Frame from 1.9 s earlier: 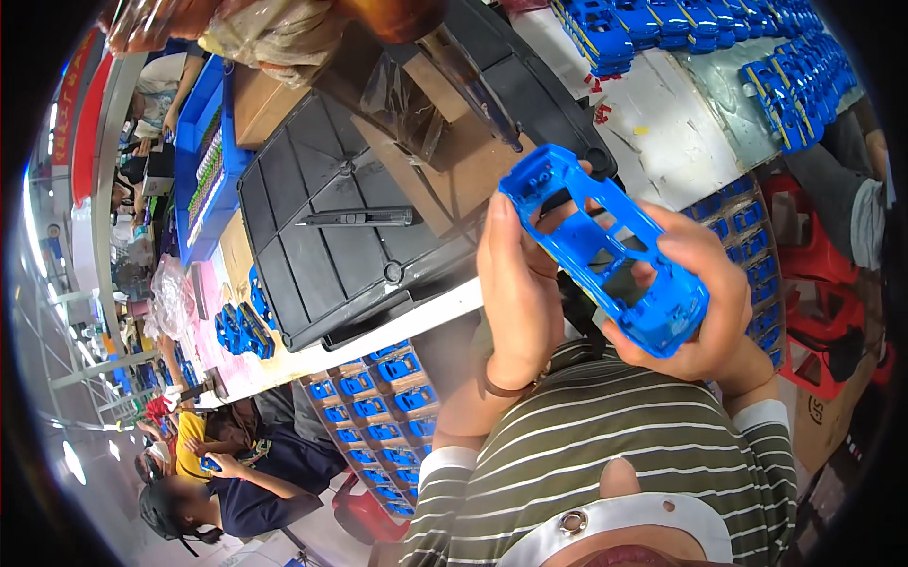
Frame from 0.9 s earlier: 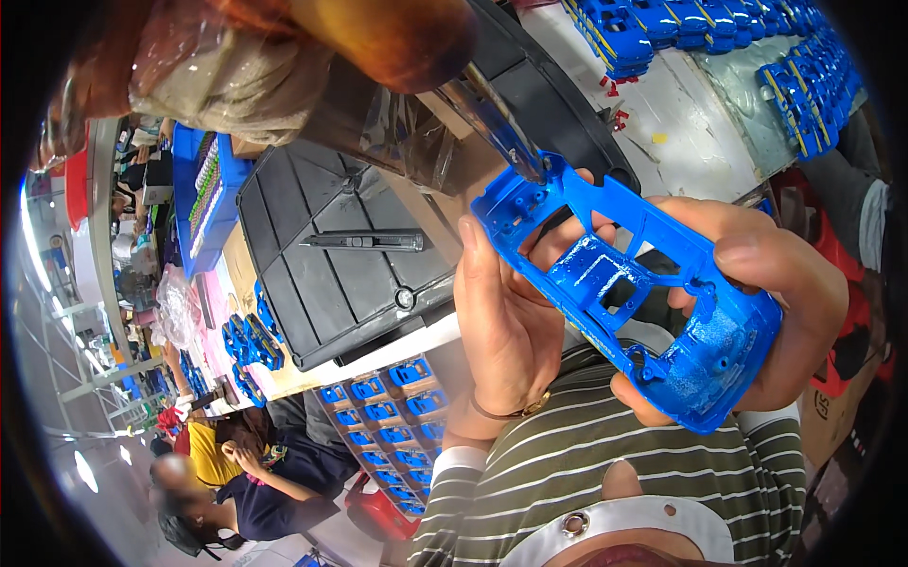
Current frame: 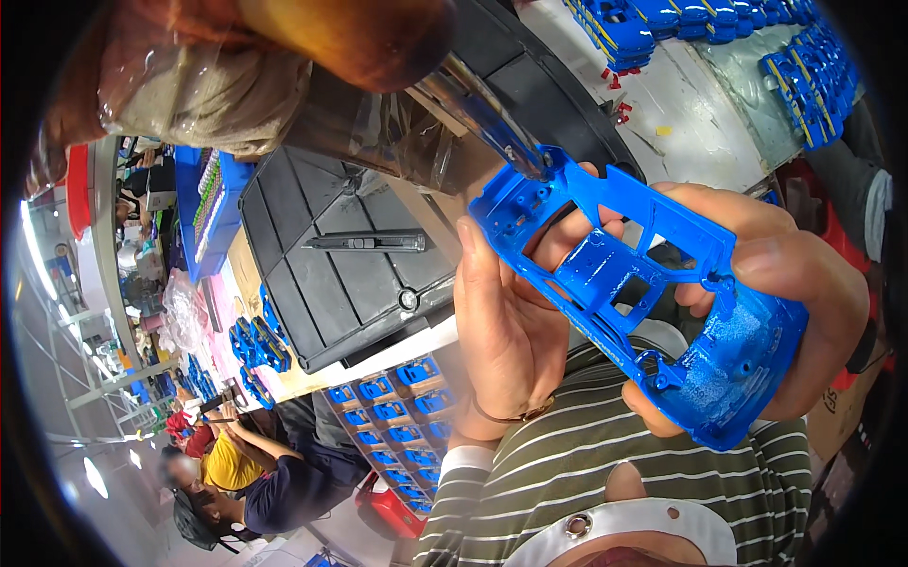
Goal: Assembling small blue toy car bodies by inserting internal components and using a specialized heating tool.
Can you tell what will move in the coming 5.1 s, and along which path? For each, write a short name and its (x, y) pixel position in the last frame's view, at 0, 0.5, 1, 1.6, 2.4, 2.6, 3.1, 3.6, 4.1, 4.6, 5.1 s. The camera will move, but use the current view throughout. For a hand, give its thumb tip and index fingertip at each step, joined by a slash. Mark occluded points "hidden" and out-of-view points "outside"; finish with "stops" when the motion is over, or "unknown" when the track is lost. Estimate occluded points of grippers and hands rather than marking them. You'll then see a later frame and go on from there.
blue toy car body: (638, 291) (636, 294) (641, 292) (640, 292) (655, 282) (653, 302) (438, 417) (252, 368) hidden hidden hidden
blue toy car body: (796, 101) (796, 101) (796, 101) (796, 101) (796, 101) (796, 101) (796, 101) (796, 101) (796, 101) (772, 164) (569, 396)
left hand: (450, 199)/(547, 162) (445, 203)/(546, 165) (447, 217)/(545, 163) (443, 200)/(538, 159) (496, 223)/(570, 168) (509, 236)/(586, 186) (380, 448)/(392, 386) (278, 369)/(259, 376) (254, 395)/(242, 402) (709, 399)/(638, 222) (594, 442)/(599, 356)
right hand: (649, 387)/(698, 253) (634, 403)/(658, 250) (726, 251)/(600, 244) (648, 408)/(679, 242) (648, 370)/(713, 245) (648, 373)/(713, 268) (621, 451)/(611, 435) (658, 396)/(674, 327) (807, 175)/(823, 163) (788, 221)/(781, 204) (650, 132)/(640, 117)

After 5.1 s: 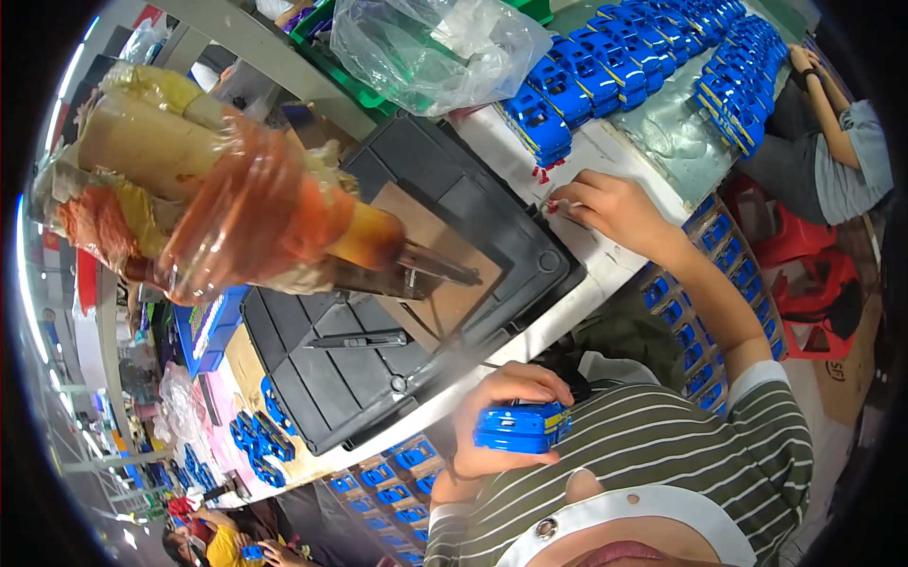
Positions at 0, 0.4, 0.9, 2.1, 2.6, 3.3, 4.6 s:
blue toy car body: (522, 427) (530, 409) (595, 353) (586, 369) (594, 371) (589, 371) (563, 327)
small red plastic piece: hidden hidden (633, 261) (604, 358) (609, 357) (603, 358) hidden
left hand: (559, 464)/(544, 396) (566, 442)/(552, 386) (641, 364)/(615, 320) (608, 394)/(580, 332) (624, 386)/(588, 337) (618, 384)/(584, 340) (445, 317)/(494, 284)
right hand: (577, 210)/(566, 200) (572, 185)/(566, 178) (645, 255)/(624, 248) (614, 349)/(605, 340) (611, 347)/(605, 337) (606, 349)/(605, 342) (584, 406)/(594, 303)

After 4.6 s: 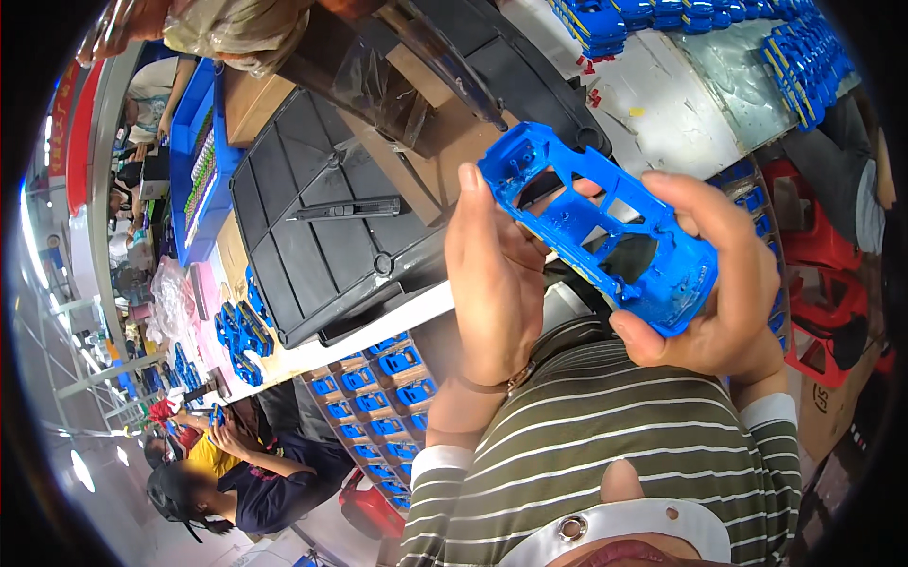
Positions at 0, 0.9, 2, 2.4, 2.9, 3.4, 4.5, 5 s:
blue toy car body: (599, 227) (586, 218) (595, 224) (599, 222) (602, 241) (593, 241) (572, 297) (591, 200)
left hand: (454, 178)/(523, 152) (420, 162)/(497, 124) (397, 155)/(508, 128) (393, 148)/(507, 118) (406, 158)/(507, 131) (406, 160)/(498, 128) (438, 285)/(499, 235) (443, 185)/(511, 148)
right hand: (615, 329)/(660, 182) (607, 402)/(662, 122) (628, 374)/(700, 142) (633, 362)/(717, 144) unknown

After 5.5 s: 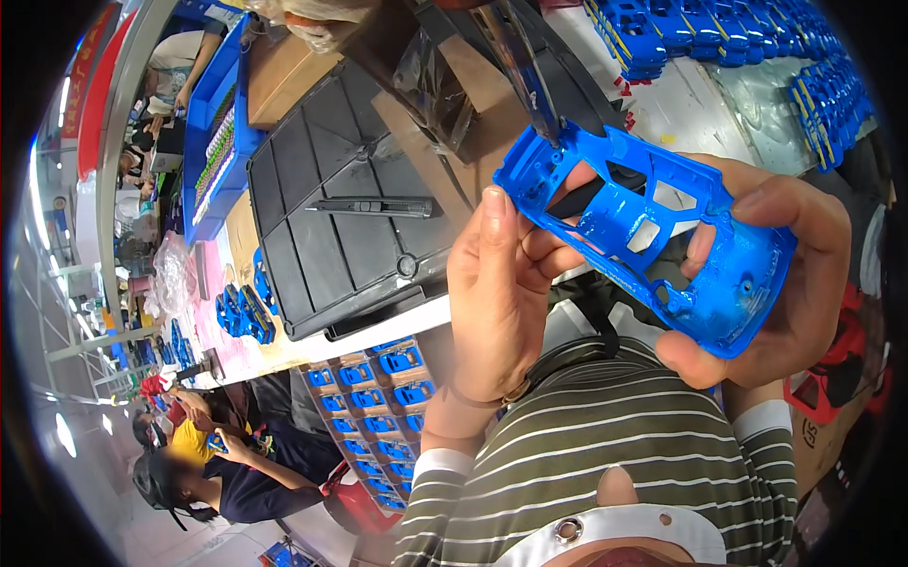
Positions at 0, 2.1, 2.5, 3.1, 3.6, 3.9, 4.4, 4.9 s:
blue toy car body: (643, 237) (241, 385) hidden hidden hidden hidden hidden hidden
blue toy car body: (814, 125) (814, 125) (814, 125) (819, 127) (705, 328) (665, 336) (667, 350) (665, 348)
left hand: (480, 196)/(550, 164) (251, 390)/(236, 389) (228, 345)/(218, 351) (302, 415)/(290, 381) (674, 395)/(661, 228) (635, 351)/(633, 285) (628, 360)/(626, 284) (631, 393)/(642, 293)
right hand: (646, 366)/(747, 189) (602, 458)/(602, 354) (734, 212)/(747, 177) (823, 133)/(839, 127) (708, 308)/(691, 250) (665, 160)/(658, 145) (630, 126)/(632, 115) (674, 132)/(670, 114)

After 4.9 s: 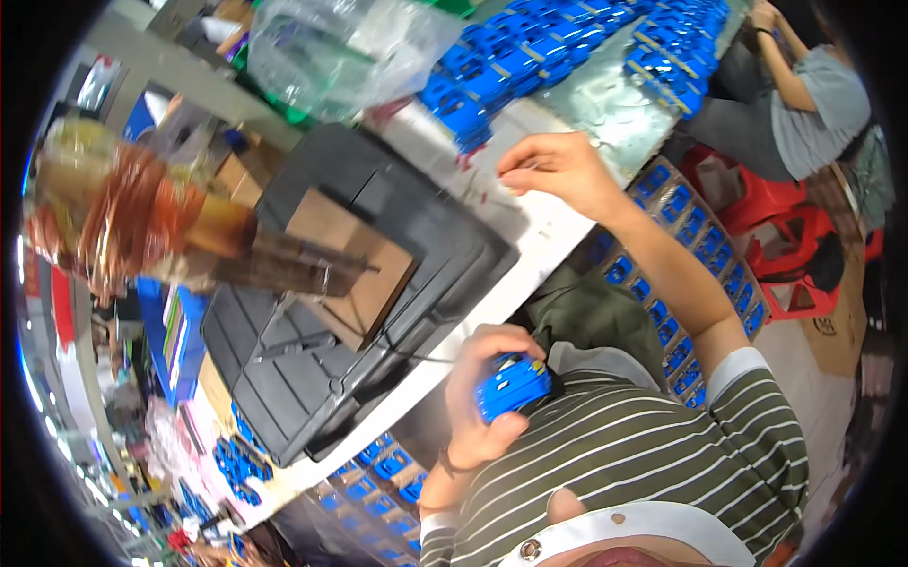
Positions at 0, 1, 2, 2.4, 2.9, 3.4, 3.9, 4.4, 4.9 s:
blue toy car body: (514, 388) (492, 375) (498, 373) (495, 380) (484, 386) (481, 389) (500, 384) (530, 375) (544, 211)
small red plastic piece: (501, 180) (528, 337) (531, 341) (528, 346) (514, 352) (499, 358) (527, 352) (614, 260) (681, 172)
left hand: (529, 428)/(518, 341) (553, 361)/(505, 326) (552, 352)/(506, 328) (553, 354)/(506, 334) (539, 363)/(506, 339) (536, 374)/(472, 354) (555, 367)/(493, 339) (562, 346)/(529, 334) (644, 215)/(635, 176)
right hand: (508, 184)/(499, 170) (531, 329)/(529, 327) (536, 343)/(533, 335) (527, 345)/(532, 331) (536, 349)/(522, 326) (526, 393)/(509, 328) (542, 346)/(534, 325) (555, 345)/(559, 328) (690, 177)/(682, 178)

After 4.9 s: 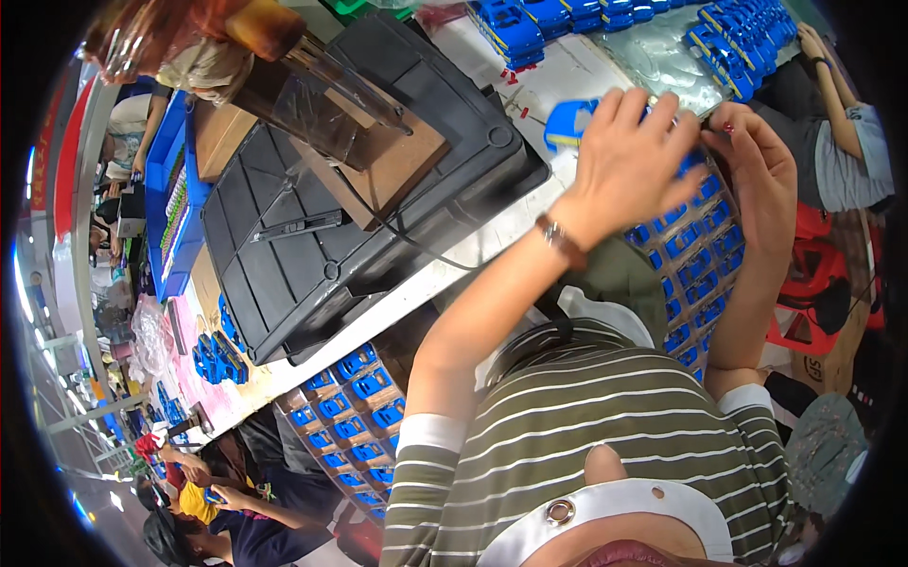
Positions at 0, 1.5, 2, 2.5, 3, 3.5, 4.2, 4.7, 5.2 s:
blue toy car body: (589, 125) (569, 101) stops
small red plastic piece: (728, 129) hidden (343, 335) (354, 324) (352, 320) (349, 309) (280, 330) (245, 330) (249, 359)
black utility knife: (299, 227) (339, 332) (362, 313) (371, 300) (372, 297) (380, 300) (318, 322) (294, 323) (266, 219)
left hand: (684, 165)/(682, 123) (321, 349)/(334, 361) (329, 342)/(348, 356) (340, 331)/(355, 343) (337, 326)/(355, 342) (338, 324)/(355, 338) (285, 343)/(276, 334) (246, 344)/(246, 332) (248, 366)/(254, 359)
right hand: (736, 136)/(728, 136) (360, 324)/(341, 303) (366, 352)/(384, 308) (366, 331)/(414, 286) (363, 321)/(417, 282) (370, 326)/(414, 276) (345, 329)/(342, 313) (328, 328)/(343, 330) (259, 255)/(263, 242)

